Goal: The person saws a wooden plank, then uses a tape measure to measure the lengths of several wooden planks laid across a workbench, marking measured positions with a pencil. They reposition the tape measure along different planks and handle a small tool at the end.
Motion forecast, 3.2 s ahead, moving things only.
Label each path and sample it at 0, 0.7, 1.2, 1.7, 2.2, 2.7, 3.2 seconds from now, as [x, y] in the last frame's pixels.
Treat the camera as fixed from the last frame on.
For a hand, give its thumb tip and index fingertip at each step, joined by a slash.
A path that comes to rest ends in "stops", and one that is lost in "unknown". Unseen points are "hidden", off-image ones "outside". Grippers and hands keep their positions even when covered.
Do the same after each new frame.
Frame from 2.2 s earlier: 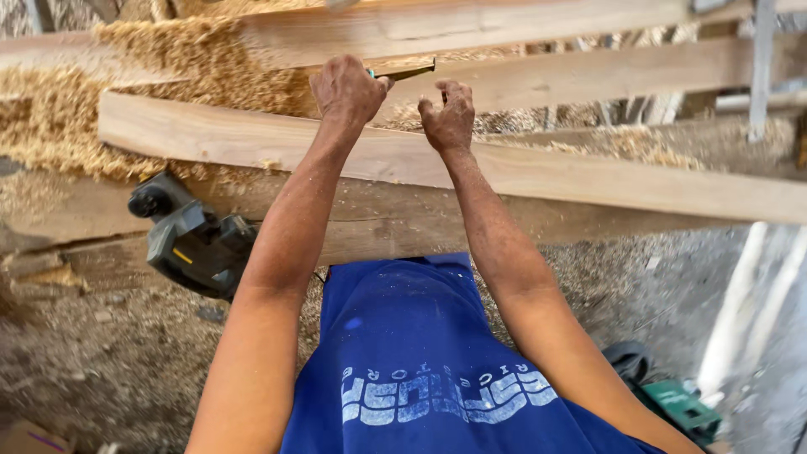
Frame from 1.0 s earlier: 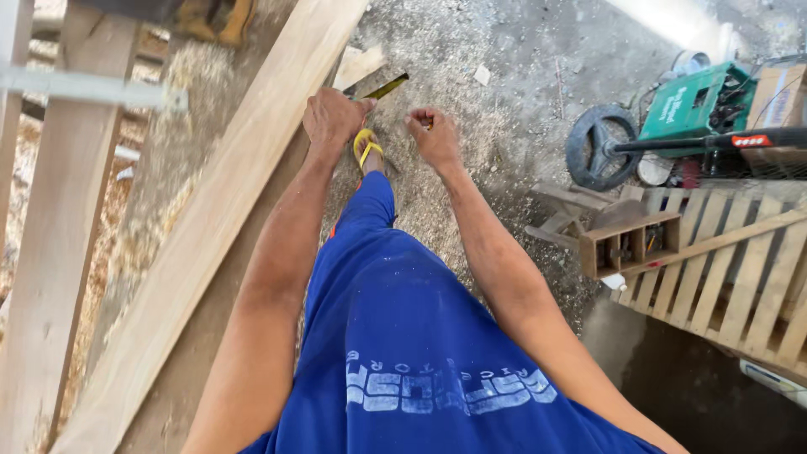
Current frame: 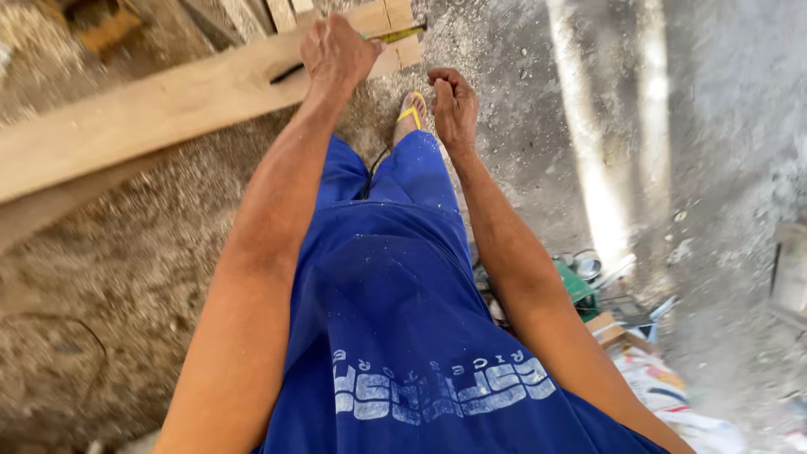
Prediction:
yellow pencil: hidden [420, 71] [428, 57] [448, 54] [446, 56] [441, 62] [440, 65]
left hand: [384, 42]/[344, 21] [364, 38]/[343, 33] unknown
right hand: [441, 77]/[430, 71] [440, 37]/[416, 59] [413, 52]/[417, 50] [433, 45]/[440, 48] [436, 40]/[441, 54] [434, 43]/[436, 57] [433, 47]/[436, 62]

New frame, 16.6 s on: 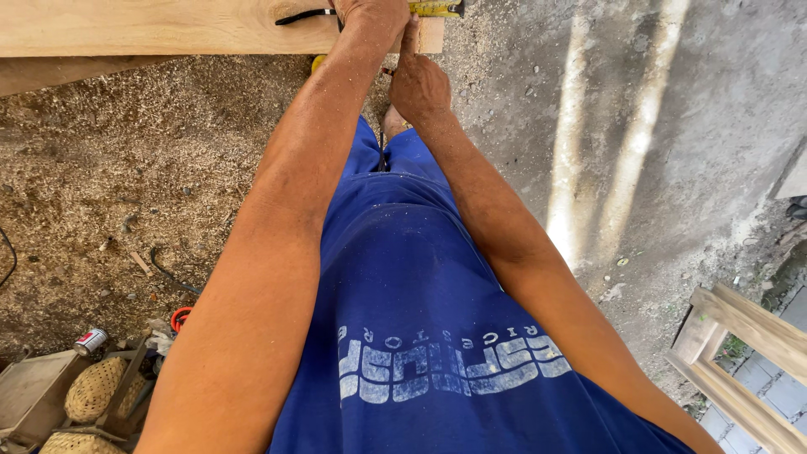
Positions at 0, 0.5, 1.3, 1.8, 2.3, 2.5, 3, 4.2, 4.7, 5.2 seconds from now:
tape measure with yellow blade: [416, 9] [416, 7] [324, 1] outside outside outside outside outside outside outside
yellow pencil: [388, 72] [385, 66] [397, 55] [412, 51] [421, 49] [419, 49] [340, 24] outside outside outside
right hand: [399, 65]/outside [397, 59]/outside [410, 51]/outside [425, 48]/outside [428, 51]/outside [427, 54]/outside [324, 7]/outside outside outside outside

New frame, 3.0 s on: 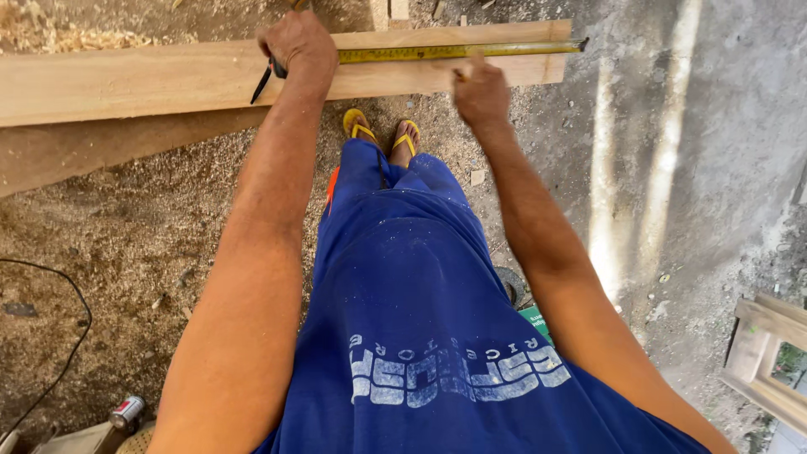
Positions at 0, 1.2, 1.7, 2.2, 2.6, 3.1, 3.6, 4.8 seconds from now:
tape measure with yellow blade: [347, 55] [142, 72] [150, 77] [154, 72] [162, 68] [182, 69] outside outside
yellow pencil: [458, 74] [423, 48] [430, 46] [435, 42] [277, 55] [224, 51] [229, 52] hidden
left hand: [308, 38]/[302, 44] [141, 82]/[87, 68] [149, 87]/[91, 62] [148, 77]/[103, 67] [128, 63]/[107, 53] [132, 45]/[130, 52] outside outside
right hand: [447, 62]/[464, 53] [393, 58]/[450, 34] [397, 56]/[461, 29] [402, 52]/[462, 23] [245, 50]/[279, 47] [197, 61]/[256, 34] [199, 63]/[259, 27] [77, 130]/[21, 44]

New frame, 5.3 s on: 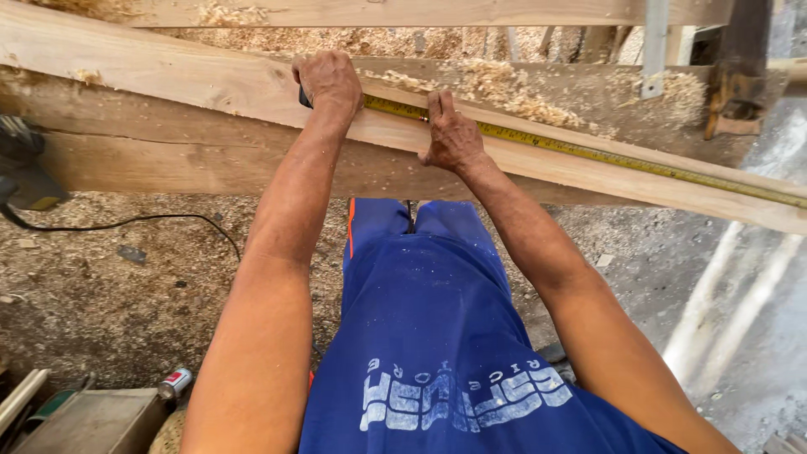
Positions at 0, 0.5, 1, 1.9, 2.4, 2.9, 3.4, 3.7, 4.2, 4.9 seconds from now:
tape measure with yellow blade: [371, 102] [423, 123] [434, 124] [234, 92] [244, 88] [261, 93] [221, 92] [128, 75] [98, 68] [124, 70]
yellow pencil: hidden hidden [449, 123] [483, 125] [488, 121] [282, 92] [305, 95] [311, 93] [323, 94] [330, 98]
left hand: [341, 82]/[334, 77] [399, 100]/[388, 96] [412, 95]/[398, 90] [228, 98]/[184, 62] [216, 83]/[205, 72] [236, 69]/[233, 65] [196, 83]/[185, 80] [121, 85]/[79, 56] [95, 75]/[46, 38] [100, 77]/[59, 39]
right hand: [423, 157]/[435, 93] [470, 176]/[484, 108] [433, 120]/[455, 130] [451, 132]/[501, 131] [459, 125]/[485, 137] [256, 87]/[290, 100] [281, 101]/[315, 108] [285, 100]/[322, 106] [296, 99]/[334, 107] [309, 101]/[334, 106]

